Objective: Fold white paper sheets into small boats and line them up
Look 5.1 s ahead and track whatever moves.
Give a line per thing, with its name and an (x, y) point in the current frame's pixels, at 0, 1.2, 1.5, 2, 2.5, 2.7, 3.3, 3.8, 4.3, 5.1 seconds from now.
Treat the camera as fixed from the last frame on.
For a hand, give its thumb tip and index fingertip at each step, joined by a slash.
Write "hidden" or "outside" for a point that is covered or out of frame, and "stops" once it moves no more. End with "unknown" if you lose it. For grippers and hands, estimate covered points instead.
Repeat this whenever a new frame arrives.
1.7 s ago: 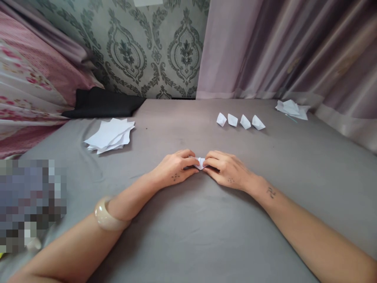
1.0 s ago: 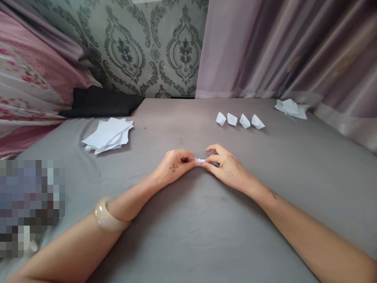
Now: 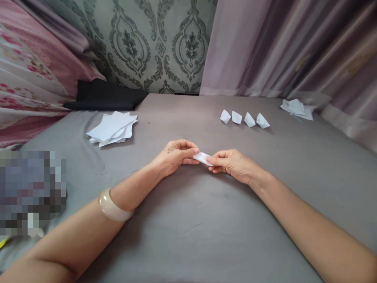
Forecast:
white paper boat: (203, 159) (200, 152) (202, 150) (203, 146) (205, 148) (204, 149) (202, 151) (199, 151) (201, 151) (202, 160)
left hand: (202, 150)/(198, 149) (200, 146)/(199, 154) (200, 144)/(200, 152) (204, 149)/(202, 152) (200, 142)/(200, 151) (198, 141)/(197, 148) (196, 139)/(196, 143) (196, 137)/(196, 142) (201, 147)/(199, 145) (202, 156)/(207, 150)
right hand: (205, 159)/(208, 163) (201, 160)/(209, 164) (201, 159)/(201, 157) (204, 155)/(203, 155) (204, 156)/(206, 164) (202, 156)/(205, 166) (203, 159)/(207, 171) (205, 162)/(207, 173) (203, 162)/(203, 170) (206, 158)/(205, 168)

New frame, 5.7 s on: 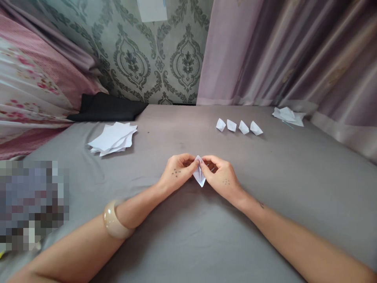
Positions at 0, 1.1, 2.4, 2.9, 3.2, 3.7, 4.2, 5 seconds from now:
white paper boat: (200, 171) (200, 170) (195, 160) (195, 160) (195, 159) (200, 162) stops
left hand: (201, 162)/(201, 165) (200, 163)/(200, 169) (187, 153)/(189, 153) (186, 154)/(189, 152) (187, 155)/(189, 153) (192, 161)/(194, 165) (197, 160)/(198, 163) (195, 162)/(198, 166)
right hand: (201, 163)/(198, 163) (204, 168)/(196, 162) (196, 172)/(192, 161) (195, 173)/(193, 160) (197, 167)/(194, 160) (207, 159)/(203, 158) (205, 162)/(201, 161) (204, 163)/(200, 167)

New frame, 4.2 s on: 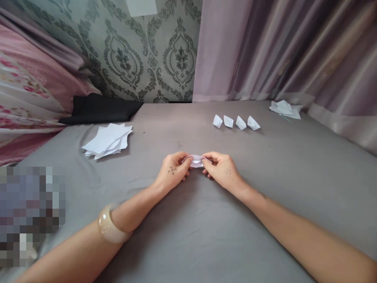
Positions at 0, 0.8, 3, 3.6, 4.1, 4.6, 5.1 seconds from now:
white paper boat: (197, 161) (196, 163) (189, 148) (189, 149) (186, 145) (204, 118) (205, 117)
left hand: (193, 158)/(195, 161) (192, 160)/(196, 164) (188, 145)/(188, 154) (186, 148)/(189, 151) (185, 148)/(186, 146) (184, 142)/(181, 140) (184, 142)/(182, 140)
right hand: (202, 160)/(199, 159) (202, 161)/(198, 165) (195, 161)/(192, 167) (194, 163)/(190, 167) (191, 158)/(188, 163) (207, 128)/(204, 131) (207, 126)/(204, 125)

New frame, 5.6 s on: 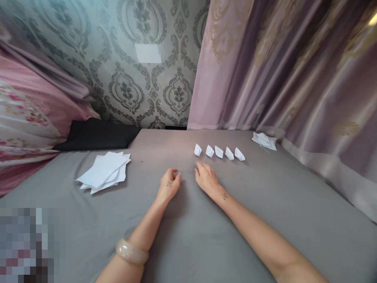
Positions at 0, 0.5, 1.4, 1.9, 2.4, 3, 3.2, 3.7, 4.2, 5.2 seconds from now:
white paper sheet: (103, 169) (103, 169) (103, 169) (103, 169) (103, 169) (103, 169) (103, 169) (109, 165) (108, 165) (205, 188)
left hand: (179, 174)/(178, 171) (178, 175)/(180, 175) (199, 156)/(198, 154) (202, 157)/(201, 156) (197, 161)/(192, 155) (150, 172)/(153, 172) (123, 168)/(125, 164) (117, 174)/(108, 166) (110, 168)/(107, 164) (197, 183)/(198, 181)
right hand: (198, 170)/(196, 165) (197, 202)/(192, 193) (198, 201)/(192, 195) (199, 201)/(192, 196) (200, 200)/(192, 195) (196, 199)/(191, 192) (195, 200)/(191, 192) (196, 199)/(192, 192) (195, 199)/(192, 191) (220, 184)/(211, 193)

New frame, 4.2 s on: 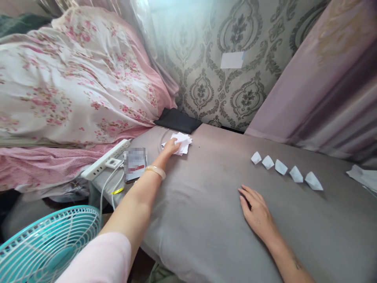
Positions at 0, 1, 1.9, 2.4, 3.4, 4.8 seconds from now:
white paper sheet: (179, 141) (258, 189) (243, 195) (240, 193) (242, 192) (240, 187)
left hand: (180, 143)/(178, 141) (253, 180)/(252, 181) (247, 178)/(244, 176) (233, 164)/(233, 165) (228, 194)/(234, 196) (227, 196)/(239, 191)
right hand: (241, 197)/(238, 190) (279, 193)/(261, 199) (255, 196)/(257, 208) (252, 193)/(252, 205) (249, 222)/(247, 199) (250, 201)/(237, 188)

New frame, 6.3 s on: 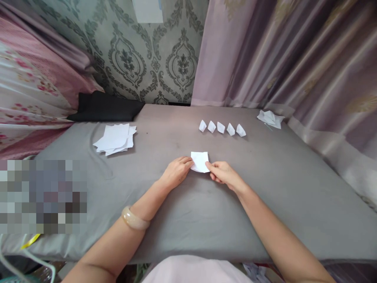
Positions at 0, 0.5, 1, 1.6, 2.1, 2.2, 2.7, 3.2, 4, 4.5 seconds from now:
left hand: (191, 166)/(195, 165) (190, 168)/(196, 167) (193, 160)/(191, 163) (193, 160)/(190, 166) (193, 160)/(190, 166) (193, 159)/(190, 166) (195, 164)/(198, 165) (189, 174)/(194, 173) (189, 173)/(190, 176) (195, 163)/(192, 163)
right hand: (205, 163)/(209, 172) (205, 172)/(200, 167) (206, 161)/(209, 168) (203, 160)/(208, 166) (203, 160)/(208, 166) (203, 160)/(208, 166) (205, 162)/(198, 161) (195, 176)/(192, 164) (203, 174)/(203, 170) (205, 166)/(208, 158)

